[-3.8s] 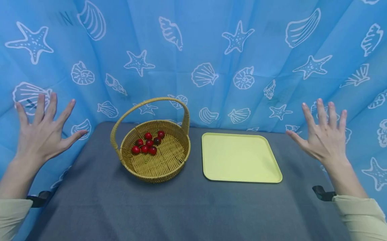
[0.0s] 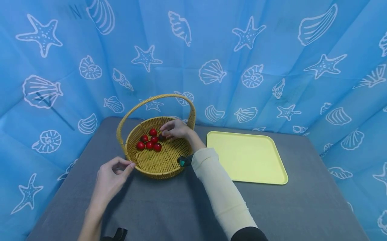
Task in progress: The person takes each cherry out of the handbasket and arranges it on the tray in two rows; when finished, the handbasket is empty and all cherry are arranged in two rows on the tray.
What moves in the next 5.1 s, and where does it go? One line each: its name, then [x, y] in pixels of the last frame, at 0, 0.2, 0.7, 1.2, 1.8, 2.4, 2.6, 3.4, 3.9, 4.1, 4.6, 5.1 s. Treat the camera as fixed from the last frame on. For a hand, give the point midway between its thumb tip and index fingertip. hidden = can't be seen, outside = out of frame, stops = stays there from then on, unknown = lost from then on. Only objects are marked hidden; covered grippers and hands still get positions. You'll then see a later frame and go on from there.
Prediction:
dark red cherry: [161, 138] [161, 138] [162, 142] [163, 136] [173, 135] [207, 129] [214, 129] [218, 136] stops
right hand: [165, 132] [165, 134] [165, 140] [167, 135] [176, 134] [211, 130] [217, 130] [220, 138] [221, 135] [220, 132] [211, 130] [191, 134]

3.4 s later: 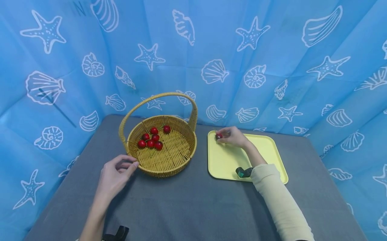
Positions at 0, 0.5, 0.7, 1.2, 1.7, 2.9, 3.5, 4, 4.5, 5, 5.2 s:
red cherry: [166, 129] [166, 129] [166, 129] [166, 129] [166, 129] [166, 129] [166, 130] [163, 135] [163, 136] [165, 132] [167, 132]
right hand: [221, 138] [222, 134] [221, 132] [212, 129] [192, 133] [165, 124] [166, 129] [168, 135] [166, 138] [167, 133] [170, 132]

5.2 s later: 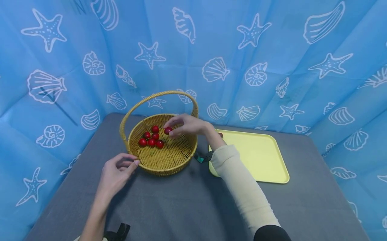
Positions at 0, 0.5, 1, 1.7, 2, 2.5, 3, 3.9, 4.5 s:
red cherry: [168, 131] [184, 132] [217, 125] [232, 130] [232, 133] stops
right hand: [171, 131] [188, 134] [220, 128] [235, 132] [235, 135] [234, 137] [237, 131] [216, 128] [185, 130]

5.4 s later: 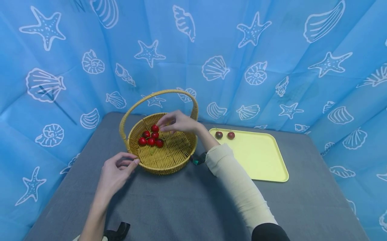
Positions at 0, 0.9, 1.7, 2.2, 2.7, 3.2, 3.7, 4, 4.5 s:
red cherry: [159, 143] [159, 143] [155, 147] [155, 148] [160, 139] [174, 135] [205, 133] [223, 131] [242, 132]
right hand: [162, 128] [162, 137] [162, 145] [159, 149] [162, 142] [176, 137] [207, 136] [225, 133] [242, 133]

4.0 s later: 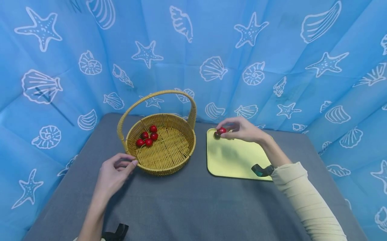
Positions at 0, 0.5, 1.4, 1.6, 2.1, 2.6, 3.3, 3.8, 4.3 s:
red cherry: [221, 131] [240, 132] [242, 135] stops
right hand: [223, 134] [241, 133] [243, 136] [245, 135] [240, 129] [211, 131] [173, 130] [162, 126] [159, 129]

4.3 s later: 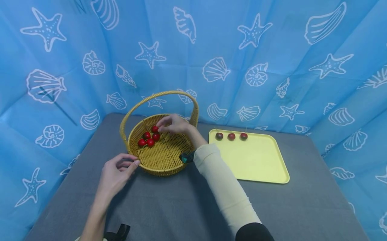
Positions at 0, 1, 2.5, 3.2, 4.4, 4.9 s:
red cherry: [156, 137] [159, 137] [213, 131] [255, 132] [257, 139] [256, 140]
right hand: [161, 129] [162, 138] [216, 131] [257, 133] [261, 138] [254, 131]

